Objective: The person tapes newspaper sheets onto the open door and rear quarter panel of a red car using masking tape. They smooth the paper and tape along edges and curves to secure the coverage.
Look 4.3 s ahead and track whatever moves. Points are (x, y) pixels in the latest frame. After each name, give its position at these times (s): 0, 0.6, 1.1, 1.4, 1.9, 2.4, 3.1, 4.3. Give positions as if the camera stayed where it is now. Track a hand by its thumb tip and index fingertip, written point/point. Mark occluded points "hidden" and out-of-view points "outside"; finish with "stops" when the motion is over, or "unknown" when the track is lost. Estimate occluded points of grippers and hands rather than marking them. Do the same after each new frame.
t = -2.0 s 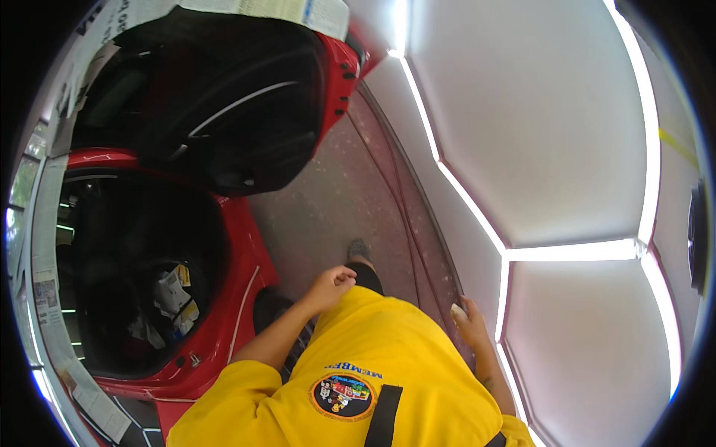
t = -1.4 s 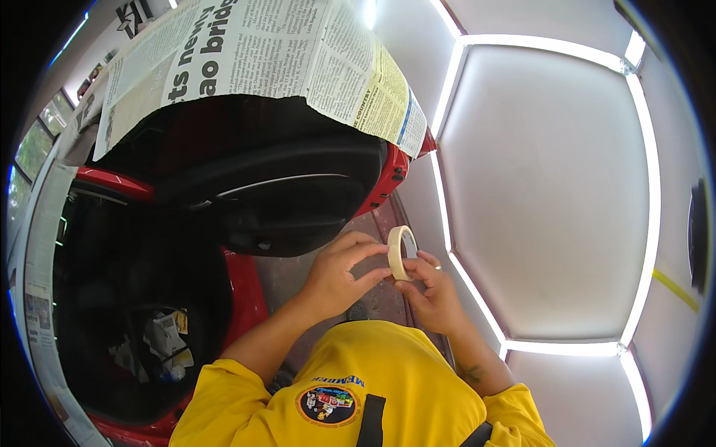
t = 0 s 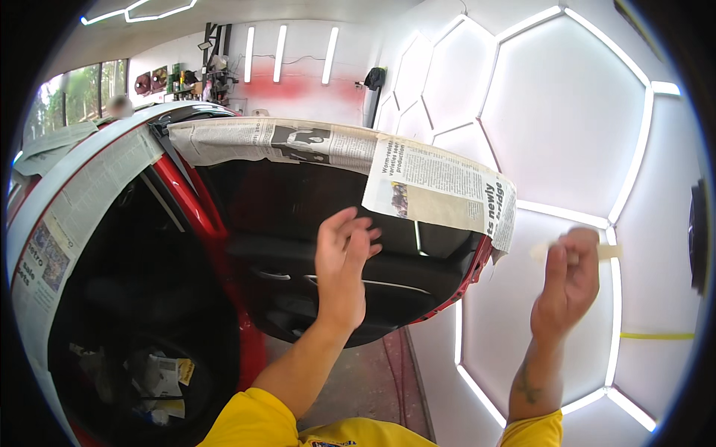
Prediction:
masking tape roll: (593, 253) (420, 93) (401, 101) (405, 101) (412, 110) (426, 115) (427, 128) (466, 356)
newspaper sheet with bold headline and yellow column: (453, 192) (452, 205) (446, 203) (446, 203) (452, 212) (449, 208) (487, 198) (463, 203)
strip of masking tape: (540, 251) (380, 167) (382, 162) (379, 164) (381, 166) (381, 162) hidden hidden
left hand: (354, 226)/(354, 211) (379, 174)/(382, 178) (397, 187)/(399, 194) (388, 187)/(389, 192) (391, 182)/(389, 183) (389, 182)/(388, 183) (381, 176)/(382, 179) (441, 377)/(456, 352)
right hand: (553, 244)/(553, 249) (390, 160)/(396, 149) (387, 153)/(396, 145) (386, 154)/(397, 146) (386, 160)/(394, 146) (389, 145)/(400, 124) (380, 171)/(384, 139) (442, 382)/(470, 334)

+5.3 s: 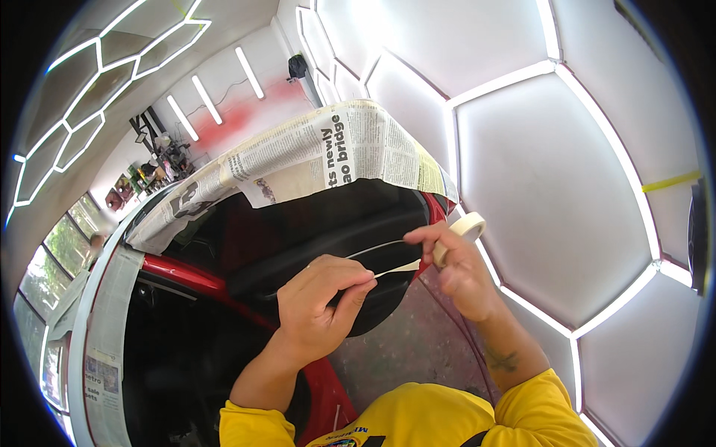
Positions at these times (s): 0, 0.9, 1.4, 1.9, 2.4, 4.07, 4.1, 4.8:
masking tape roll: (460, 237) (400, 186) (388, 181) (387, 176) (387, 186) hidden hidden (462, 336)
newspaper sheet with bold headline and yellow column: (347, 148) (372, 144) (382, 136) (382, 132) (376, 132) (380, 135) (381, 134) (398, 152)
strip of masking tape: (397, 269) (396, 168) (394, 126) (409, 124) (409, 140) hidden hidden hidden
left hand: (371, 282)/(365, 276) (339, 155)/(343, 153) (346, 152)/(357, 147) (350, 151)/(388, 156) (335, 146)/(376, 95) (350, 141)/(378, 94) (350, 140)/(379, 94) (368, 167)/(406, 111)
right hand: (430, 269)/(412, 243) (367, 186)/(404, 147) (339, 180)/(397, 140) (350, 163)/(406, 138) (352, 165)/(389, 148) (347, 146)/(340, 176) (346, 146)/(341, 178) (450, 340)/(463, 320)

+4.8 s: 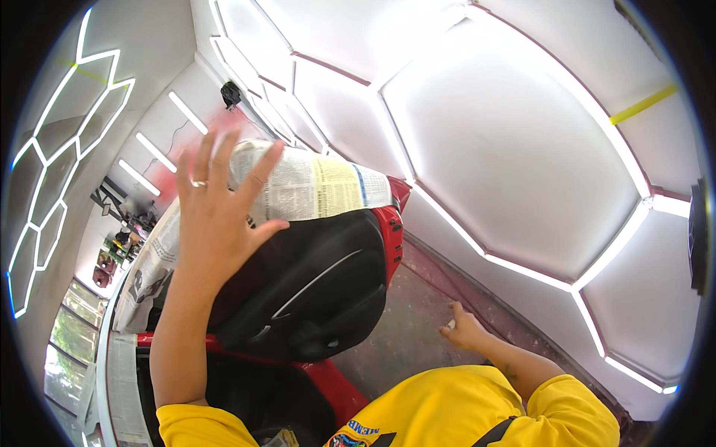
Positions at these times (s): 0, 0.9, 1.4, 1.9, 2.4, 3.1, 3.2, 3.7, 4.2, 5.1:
masking tape roll: (452, 324) (439, 258) (430, 263) (434, 306) (424, 330) (438, 270) (443, 261) (438, 224) (420, 223) (317, 240)
newspaper sheet with bold headline and yellow column: (291, 184) (266, 190) (259, 191) (259, 191) (259, 191) (259, 191) (259, 191) (288, 201) (250, 171) (253, 175)
strip of masking tape: hidden hidden hidden hidden hidden (419, 295) (424, 286) (405, 209) (385, 210) hidden
left hand: (271, 209)/(277, 141) (344, 232)/(354, 211) (435, 290)/(420, 263) (439, 328)/(428, 322) (415, 337)/(412, 336) (411, 305)/(403, 303) (413, 297)/(407, 288) (316, 193)/(365, 177) (323, 196)/(322, 194) (307, 224)/(323, 197)
right hand: (440, 332)/(448, 307) (439, 267)/(436, 250) (437, 292)/(425, 255) (436, 326)/(425, 302) (435, 335)/(419, 313) (424, 297)/(415, 298) (424, 289)/(417, 291) (407, 217)/(405, 215) (388, 215)/(385, 220) (335, 203)/(320, 198)

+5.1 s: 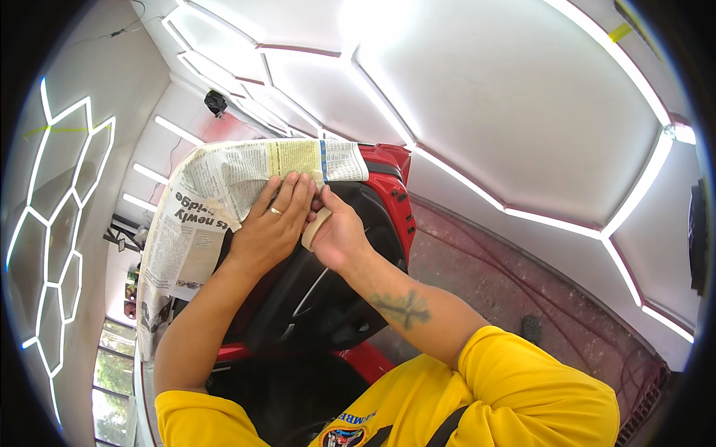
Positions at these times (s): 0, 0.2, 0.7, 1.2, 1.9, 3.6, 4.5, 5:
masking tape roll: (315, 229) (312, 232) hidden hidden hidden (392, 124) (428, 159) (440, 365)
red rear car door: (302, 274) (302, 274) (302, 274) (302, 274) (302, 274) (300, 288) (298, 318) (336, 381)
newspaper sheet with bold headline and yellow column: (229, 179) (227, 180) (223, 182) (218, 185) (207, 250) stops
left hand: (300, 215)/(309, 182) (306, 214)/(313, 177) (307, 202)/(309, 169) (309, 198)/(309, 168) (418, 261)/(403, 242) unknown
right hand: (326, 185)/(309, 184) (320, 189)/(298, 183) (306, 188)/(292, 182) (298, 194)/(288, 192) (413, 133)/(408, 124) (361, 134)/(357, 127) (411, 186)/(399, 175) (448, 403)/(416, 408)

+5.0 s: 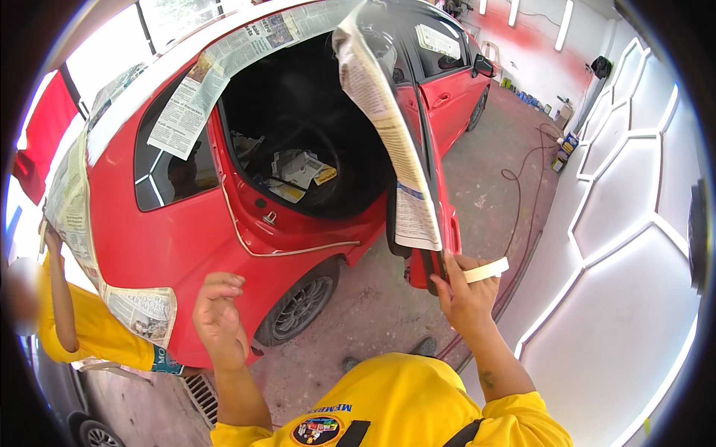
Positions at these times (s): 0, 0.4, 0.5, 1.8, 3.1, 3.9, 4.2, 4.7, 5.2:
masking tape roll: (486, 270) (488, 266) (505, 268) (613, 259) (456, 223) (479, 269) (559, 292) (610, 275) (374, 321)
red rear car door: (420, 179) (401, 189) (413, 196) (495, 168) (374, 167) (395, 203) (461, 203) (504, 175) (492, 182)
left hand: (229, 310)/(230, 293) (308, 334)/(305, 332) (323, 352)/(319, 349) (355, 400)/(354, 405) (359, 299)/(352, 295) (420, 296)/(418, 297) (476, 300)/(472, 300) (316, 358)/(318, 358) (341, 335)/(336, 326)
right hand: (435, 279)/(447, 251) (439, 276)/(450, 248) (459, 275)/(471, 250) (595, 241)/(598, 240) (451, 257)/(447, 243) (442, 325)/(440, 270) (504, 285)/(522, 273) (588, 244)/(607, 246) (379, 345)/(397, 289)

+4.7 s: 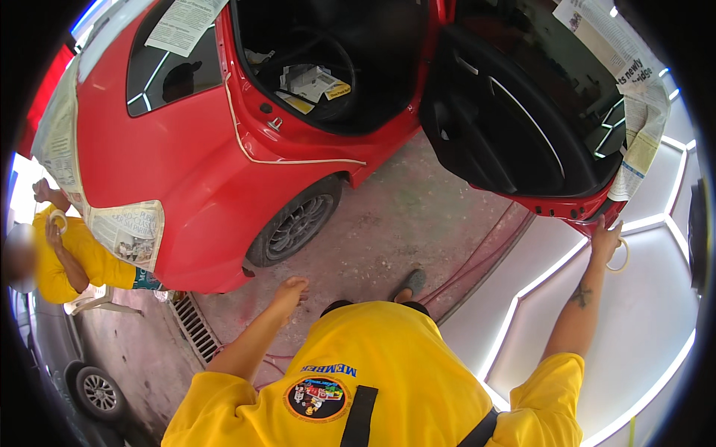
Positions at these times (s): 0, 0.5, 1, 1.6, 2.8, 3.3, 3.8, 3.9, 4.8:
masking tape roll: (616, 254) (382, 239) (383, 240) (388, 242) (390, 173) (340, 188) (351, 184) (354, 183) (371, 187)
strip of masking tape: hidden hidden hidden hidden (361, 179) (324, 188) (334, 192) (336, 190) (355, 196)
left hand: (310, 280)/(311, 281) (345, 250)/(339, 240) (377, 265)/(369, 232) (367, 241)/(367, 228) (352, 184)/(349, 183) (317, 194)/(314, 194) (325, 197)/(322, 196) (327, 196)/(324, 194) (352, 202)/(349, 198)
right hand: (601, 214)/(618, 224) (385, 268)/(412, 206) (380, 268)/(392, 210) (383, 269)/(383, 214) (382, 169)/(382, 165) (331, 197)/(330, 196) (341, 188)/(338, 188) (343, 187)/(341, 186) (362, 198)/(360, 193)

